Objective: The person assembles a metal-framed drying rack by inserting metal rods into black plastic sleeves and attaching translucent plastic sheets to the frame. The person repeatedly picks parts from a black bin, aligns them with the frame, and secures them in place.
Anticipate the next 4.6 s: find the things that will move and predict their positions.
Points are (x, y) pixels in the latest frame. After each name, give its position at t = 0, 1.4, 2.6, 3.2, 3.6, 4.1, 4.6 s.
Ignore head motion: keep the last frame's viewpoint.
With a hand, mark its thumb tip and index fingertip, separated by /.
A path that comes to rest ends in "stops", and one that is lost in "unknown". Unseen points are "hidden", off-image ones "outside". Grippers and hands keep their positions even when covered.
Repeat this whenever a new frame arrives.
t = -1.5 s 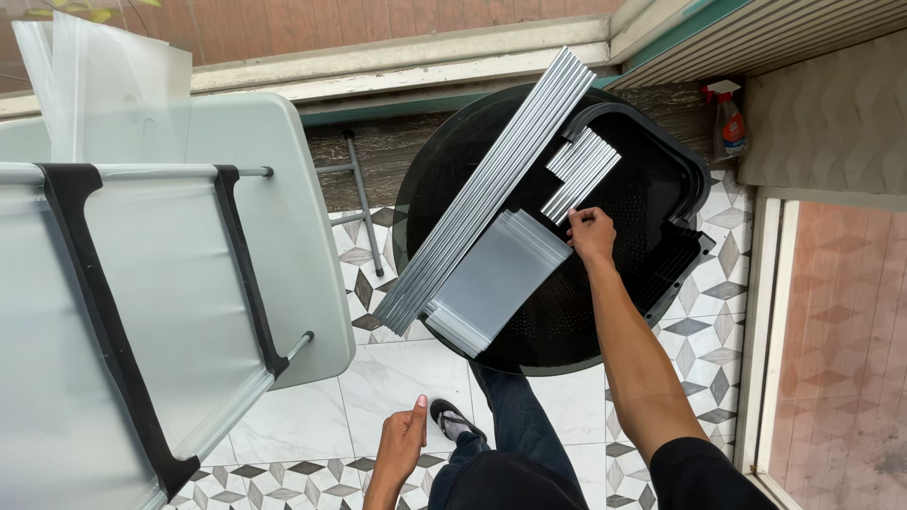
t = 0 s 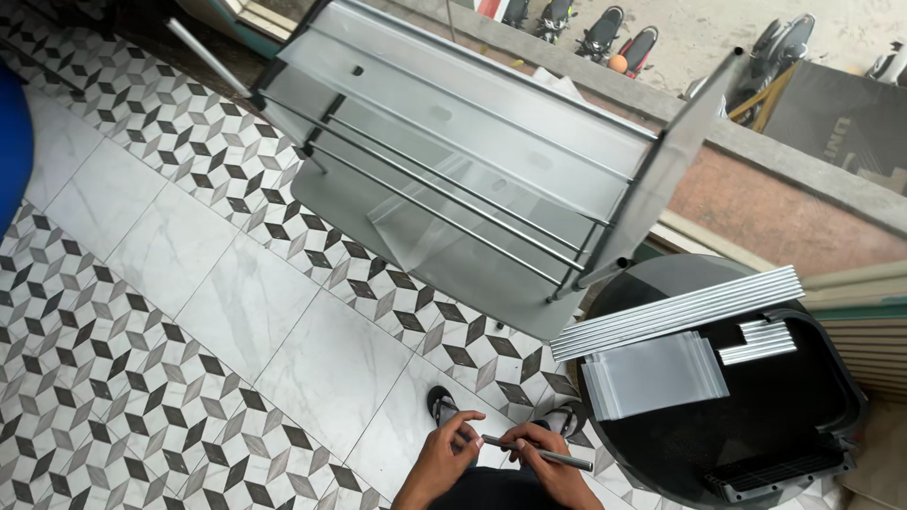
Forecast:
short metal rod: (536, 452) (701, 419) (756, 353) (756, 353) (756, 353) (756, 353) hidden
translucent plastic sheet: (655, 377) (655, 377) (654, 353) (629, 422) (506, 461) (427, 430) (350, 295)
left hand: (480, 443)/(482, 422) (545, 439)/(550, 440) (599, 389)/(583, 380) (583, 421)/(553, 377) (478, 431)/(482, 400) (374, 447)/(380, 436) (303, 352)/(318, 344)
right hand: (516, 442)/(506, 445) (685, 412)/(692, 417) (704, 362)/(710, 362) (696, 469)/(694, 462) (607, 504)/(607, 494) (533, 432)/(532, 405) (447, 270)/(444, 250)

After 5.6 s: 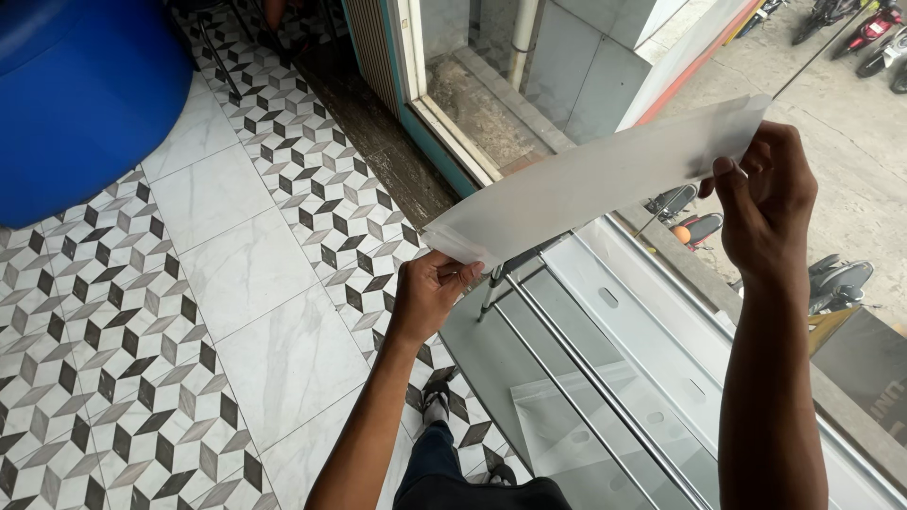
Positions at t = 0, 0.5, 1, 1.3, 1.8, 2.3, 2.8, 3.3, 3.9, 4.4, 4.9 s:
translucent plastic sheet: (595, 180) (595, 136) (585, 115) (571, 98) (553, 118) (539, 126) (536, 117) stops
left hand: (480, 266)/(480, 260) (476, 227)/(472, 223) (477, 219)/(461, 209) (477, 212)/(463, 203) (473, 201)/(452, 196) (473, 196)/(462, 188) (471, 197)/(460, 192) (472, 199)/(459, 193) (472, 199)/(461, 196) (471, 202)/(460, 201) (472, 202)/(459, 203)
right hand: (723, 153)/(729, 144) (698, 103)/(710, 94) (671, 91)/(672, 81) (641, 92)/(635, 76) (630, 84)/(610, 71) (624, 85)/(606, 76) (622, 79)/(605, 81) (619, 79)/(602, 79) (614, 78)/(598, 85) (612, 80)/(598, 87) (611, 82)/(595, 92)

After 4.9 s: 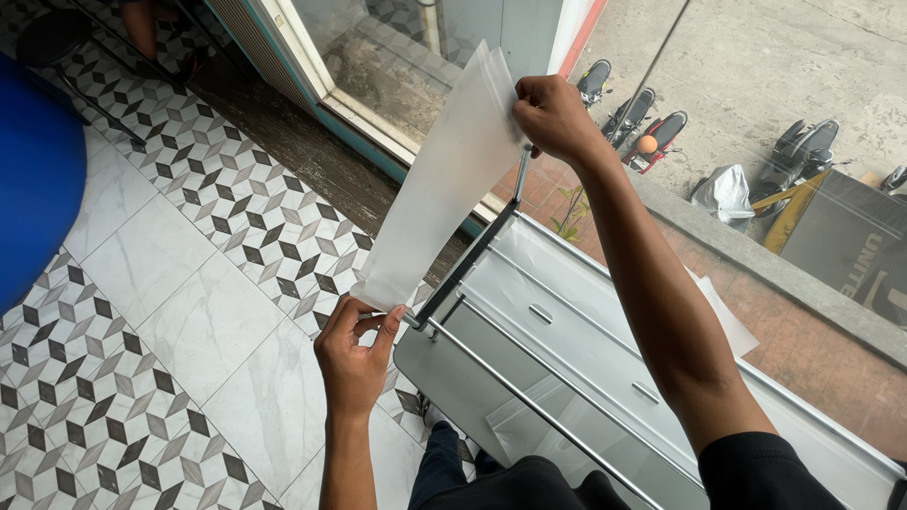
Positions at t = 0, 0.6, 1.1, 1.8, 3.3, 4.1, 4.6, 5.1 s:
translucent plastic sheet: (445, 178) (458, 205) (466, 239) (471, 253) (479, 237) (472, 232) (468, 223) (469, 196)
left hand: (401, 309)/(389, 312) (399, 309)/(387, 309) (407, 316)/(398, 319) (418, 329)/(406, 330) (421, 323)/(412, 323) (424, 320)/(414, 319) (427, 313)/(418, 308) (432, 371)/(432, 362)
right hand: (525, 106)/(512, 118) (540, 125)/(521, 124) (541, 153)/(525, 156) (531, 189)/(522, 190) (523, 211)/(515, 191) (510, 197)/(503, 191) (581, 249)/(589, 212) (569, 491)/(564, 473)

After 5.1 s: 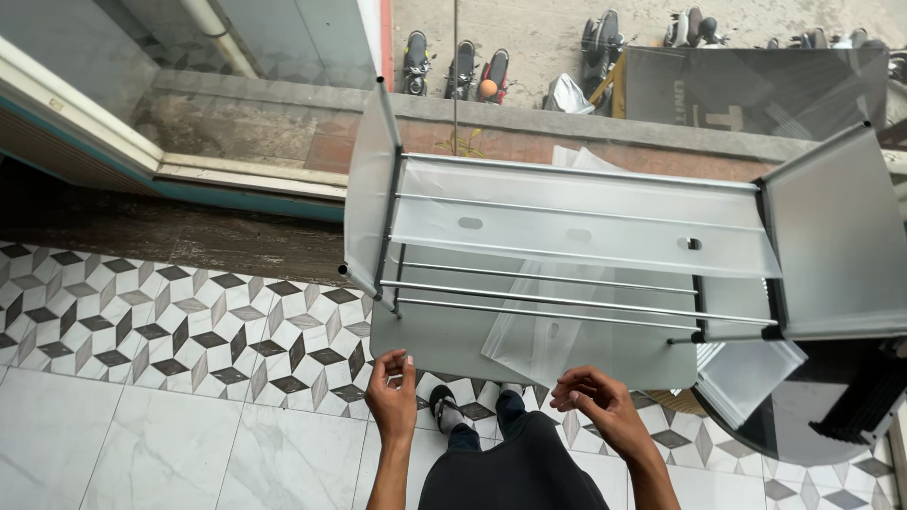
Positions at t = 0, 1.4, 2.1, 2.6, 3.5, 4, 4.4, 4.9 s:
black plastic connector bar: hidden hidden hidden (895, 380) outside outside outside outside
left hand: (408, 358)/(405, 352) outside (896, 471)/(883, 474) (848, 453)/(844, 459) (843, 490)/(840, 495) (803, 502)/(803, 502) (833, 456)/(827, 452) outside
right hand: (570, 395)/(560, 383) outside outside (876, 413)/(882, 422) outside outside outside outside

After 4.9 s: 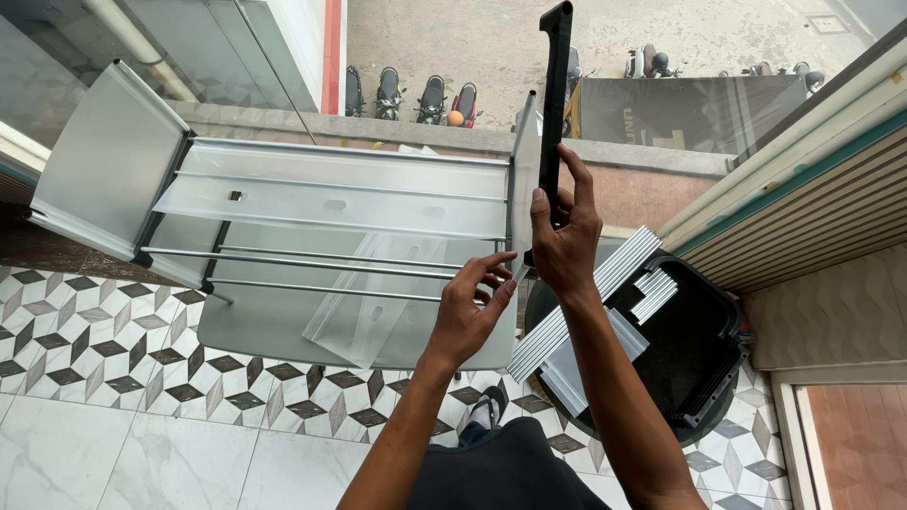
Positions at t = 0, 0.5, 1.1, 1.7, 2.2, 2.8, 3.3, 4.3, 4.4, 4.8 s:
black plastic connector bar: (551, 135) (543, 157) (532, 173) (540, 183) (535, 185) (532, 188) (527, 195) (529, 192) (529, 195) (532, 202)
left hand: (516, 284)/(515, 260) (518, 265)/(519, 256) (502, 262)/(507, 257) (540, 91)/(547, 119) (534, 93)/(542, 121) (532, 93)/(538, 114) (526, 93)/(530, 118) (526, 94)/(533, 116) (526, 95)/(535, 115) (528, 94)/(535, 123)
right hand: (537, 195)/(563, 152) (527, 188)/(548, 148) (513, 201)/(530, 165) (513, 205)/(530, 172) (511, 199)/(525, 171) (503, 202)/(530, 181) (508, 211)/(520, 197) (523, 220)/(524, 212) (523, 223)/(525, 213) (500, 236)/(528, 222)

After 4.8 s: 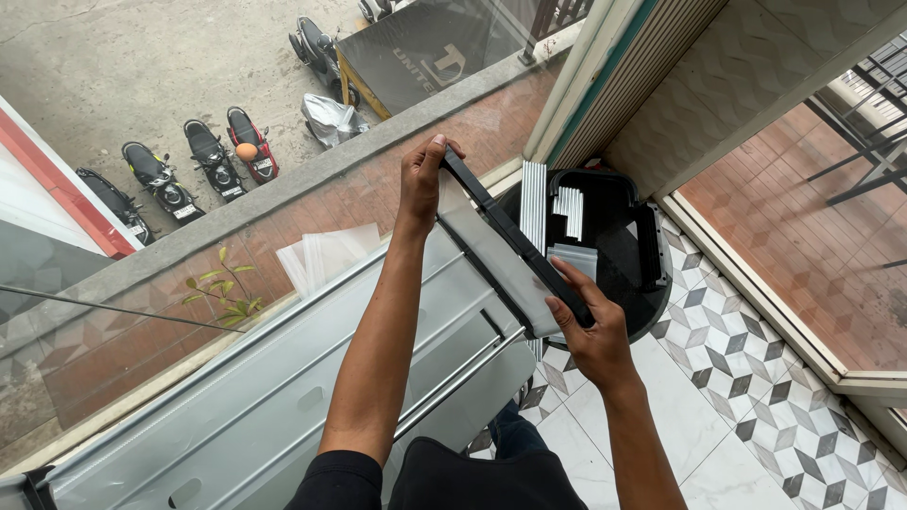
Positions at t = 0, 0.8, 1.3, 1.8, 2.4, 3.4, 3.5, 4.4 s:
black plastic connector bar: (513, 234) (540, 234) (590, 224) (570, 258) (558, 253) (578, 246) stops
left hand: (440, 136)/(461, 158) (434, 157)/(421, 130) (548, 303)/(494, 257) (505, 265)/(458, 224) (541, 313)/(494, 276) (577, 403)/(583, 396) (577, 386)/(581, 378) (522, 332)/(518, 324)
right hand: (545, 301)/(553, 265) (563, 335)/(568, 307) (623, 334)/(543, 302) (525, 263)/(474, 229) (553, 309)/(508, 279) (637, 370)/(620, 360) (642, 379)/(625, 370) (692, 355)/(676, 350)

